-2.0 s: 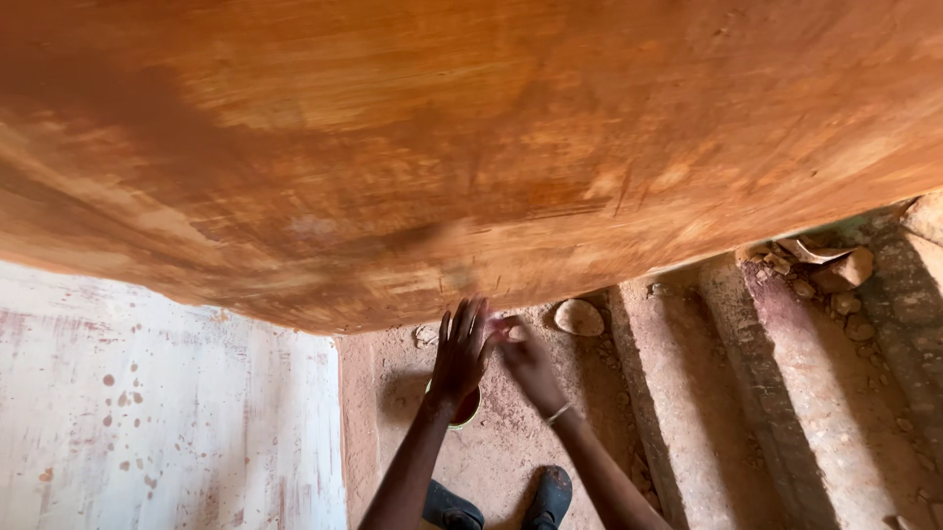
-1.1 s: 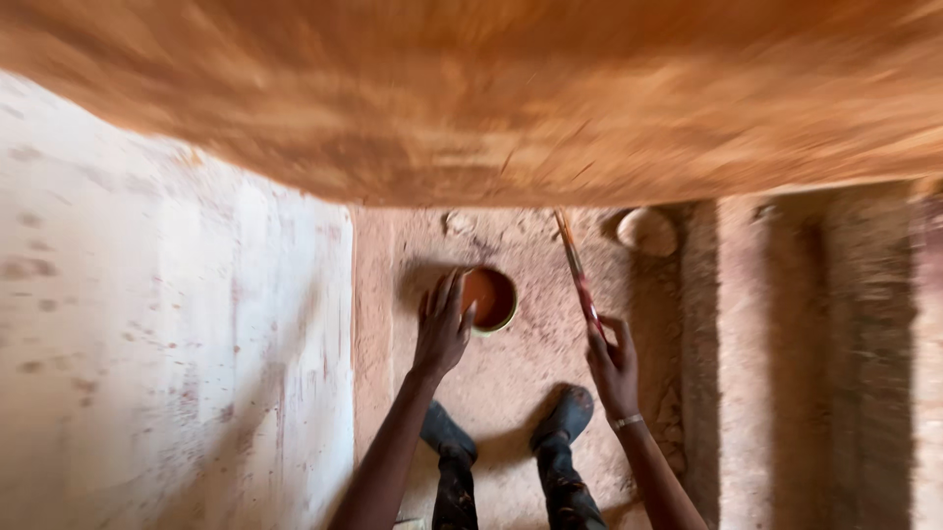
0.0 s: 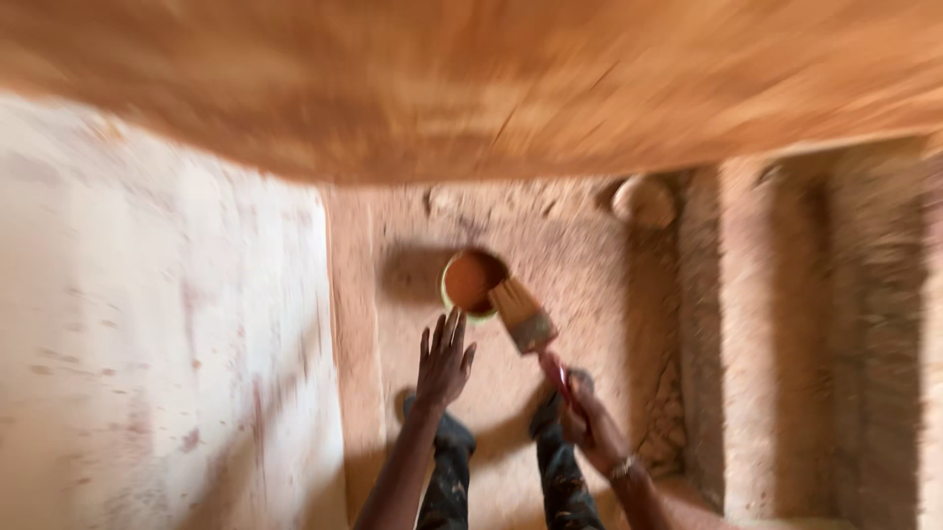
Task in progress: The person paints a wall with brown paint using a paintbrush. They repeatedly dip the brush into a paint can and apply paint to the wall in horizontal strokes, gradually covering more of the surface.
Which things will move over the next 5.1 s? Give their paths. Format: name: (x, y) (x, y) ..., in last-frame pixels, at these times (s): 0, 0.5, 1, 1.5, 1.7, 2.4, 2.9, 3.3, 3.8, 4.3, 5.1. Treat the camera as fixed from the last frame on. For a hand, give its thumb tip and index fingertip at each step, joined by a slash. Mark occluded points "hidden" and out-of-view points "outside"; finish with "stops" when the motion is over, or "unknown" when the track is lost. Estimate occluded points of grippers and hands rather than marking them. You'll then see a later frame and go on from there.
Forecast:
red-handled paintbrush: (541, 344) (734, 474) outside outside outside outside outside outside (896, 308) outside outside
left hand: (473, 347)/(461, 314) (591, 431)/(576, 362) outside outside outside outside/(938, 233) (842, 328)/(823, 220) (792, 315)/(804, 219) (800, 303)/(817, 237) (916, 349)/(924, 259) outside
right hand: (576, 381)/(571, 407) outside outside outside outside outside outside outside outside outside outside

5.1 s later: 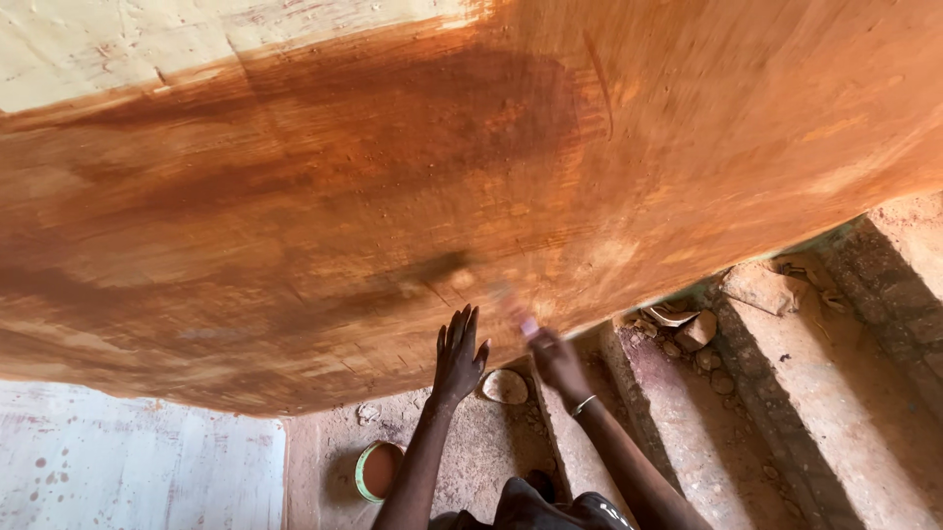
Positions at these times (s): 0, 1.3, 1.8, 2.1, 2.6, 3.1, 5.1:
red-handled paintbrush: (522, 319) (386, 342) (481, 314) (379, 358) (382, 334) (545, 316) (481, 310)
left hand: (486, 344)/(471, 309) (436, 366)/(421, 334) (399, 375)/(387, 343) (395, 378)/(383, 346) (394, 376)/(379, 347) (421, 374)/(407, 345) (459, 365)/(446, 337)
right hand: (530, 346)/(525, 346) (403, 364)/(410, 363) (471, 335)/(462, 357) (398, 384)/(389, 377) (395, 364)/(401, 371) (519, 331)/(520, 337) (503, 349)/(494, 338)

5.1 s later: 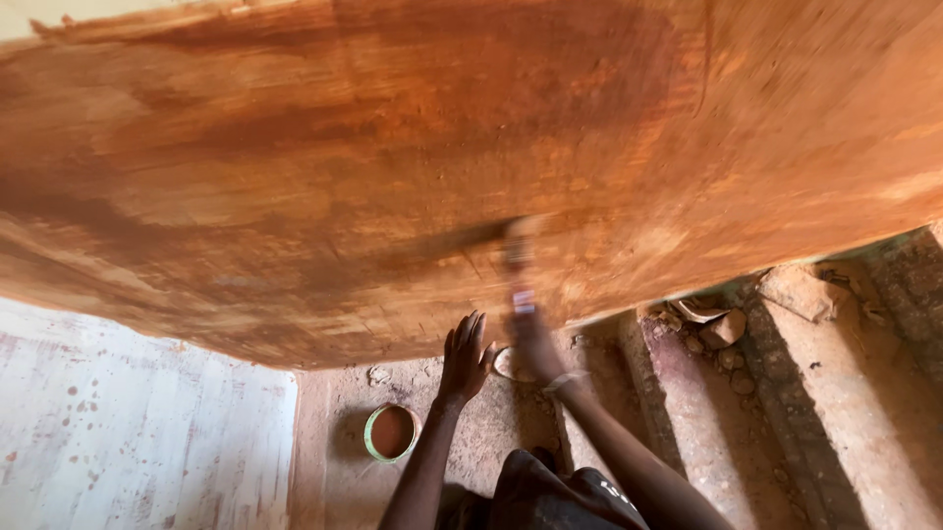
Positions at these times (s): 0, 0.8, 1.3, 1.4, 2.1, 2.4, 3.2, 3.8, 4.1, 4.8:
red-handled paintbrush: (522, 291) (386, 327) (500, 310) (411, 302) (405, 306) (503, 295) (619, 277) (563, 287) stops
left hand: (491, 345)/(481, 315) (420, 357)/(416, 327) (398, 362)/(392, 329) (397, 365)/(389, 332) (416, 357)/(412, 322) (426, 357)/(422, 323) (501, 358)/(496, 322) (505, 351)/(493, 315) (502, 338)/(491, 305) (466, 371)/(457, 339)
right hand: (541, 334)/(532, 321) (403, 351)/(411, 347) (475, 333)/(476, 336) (404, 342)/(404, 338) (419, 342)/(422, 345) (503, 322)/(508, 321) (618, 313)/(620, 314) (578, 320)/(580, 317) (567, 315)/(564, 308) (531, 337)/(556, 305)

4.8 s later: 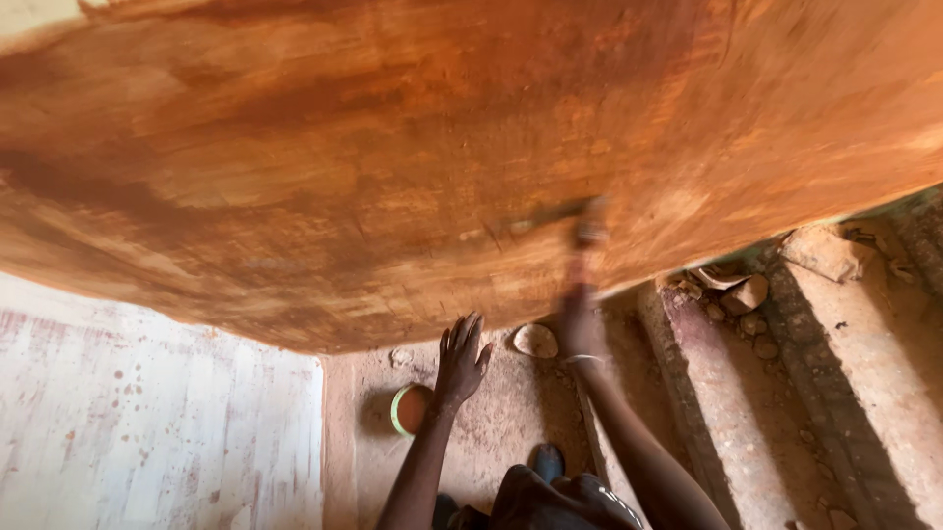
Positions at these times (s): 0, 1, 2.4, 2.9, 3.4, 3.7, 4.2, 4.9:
red-handled paintbrush: (582, 261) (530, 433) (443, 412) (404, 411) (333, 409) (220, 380) outside outside
left hand: (490, 345)/(480, 313) (383, 405)/(370, 379) (411, 442)/(402, 425) (345, 451)/(329, 428) (233, 451)/(214, 429) (186, 435)/(158, 412) (23, 331)/outside (30, 320)/outside
right hand: (553, 309)/(577, 276) (548, 455)/(542, 463) (464, 428)/(456, 438) unknown

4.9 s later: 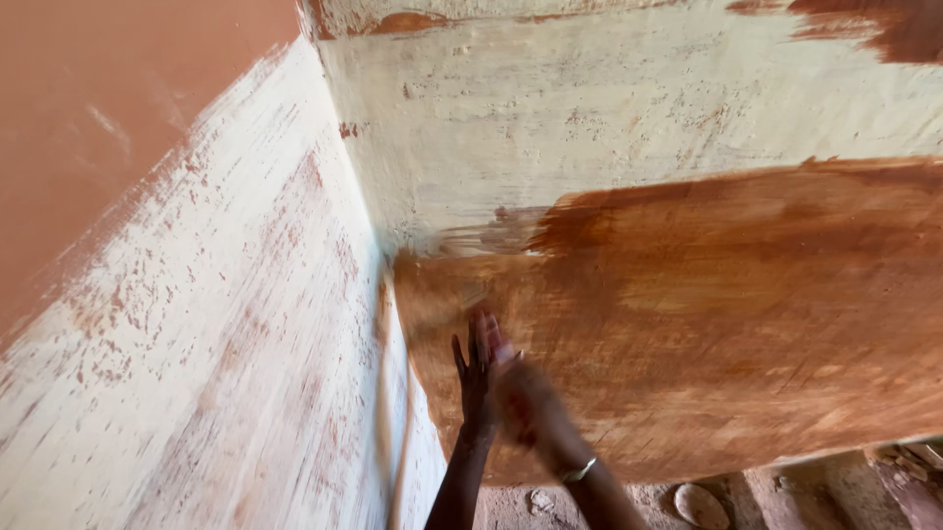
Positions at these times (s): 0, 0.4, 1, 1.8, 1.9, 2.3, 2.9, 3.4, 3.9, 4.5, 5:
red-handled paintbrush: (485, 324) (535, 305) (585, 325) (773, 445) (752, 475) outside (591, 524) (597, 523) outside (678, 529) (613, 467)
left hand: (522, 348)/(488, 312) (523, 349)/(490, 313) (522, 350)/(488, 315) (625, 451)/(600, 412) (636, 476)/(611, 438) outside outside/(566, 527) outside/(563, 520) outside/(568, 507) (579, 518)/(555, 486) (514, 442)/(489, 413)
right hand: (518, 364)/(508, 387) (527, 362)/(520, 386) (578, 369)/(556, 403) (773, 487)/(771, 506) (760, 518)/outside outside outside outside outside outside (642, 522)/(627, 524)

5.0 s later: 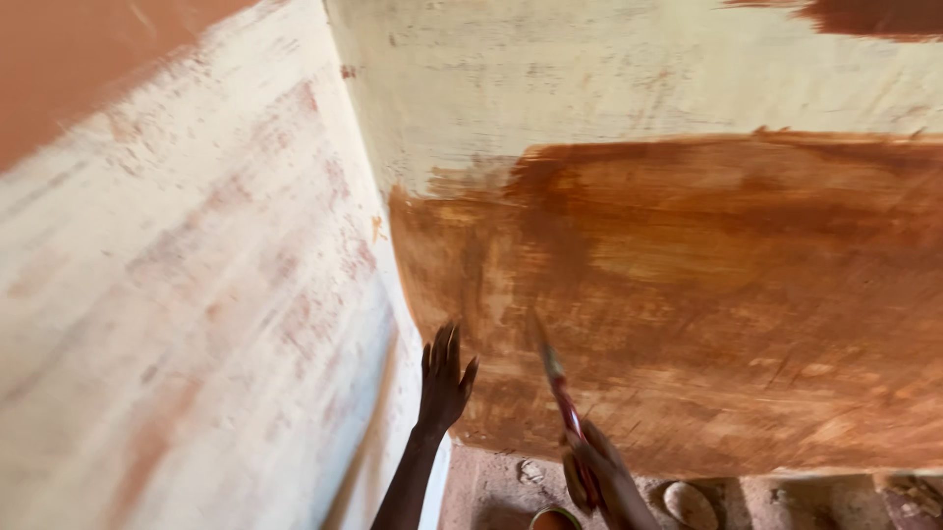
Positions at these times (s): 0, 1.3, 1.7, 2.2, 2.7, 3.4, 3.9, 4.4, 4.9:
red-handled paintbrush: (558, 383) (527, 255) (411, 284) (448, 255) (505, 277) (530, 259) (585, 261) (513, 259) (457, 254)
left hand: (477, 360)/(457, 327) (489, 307)/(465, 266) unknown
right hand: (575, 433)/(563, 438) (504, 297)/(499, 305) (431, 310)/(427, 311) (441, 303)/(436, 308) (476, 316)/(471, 324) (502, 299)/(494, 324) (556, 299)/(545, 318) (518, 304)/(511, 315) (468, 296)/(459, 314)

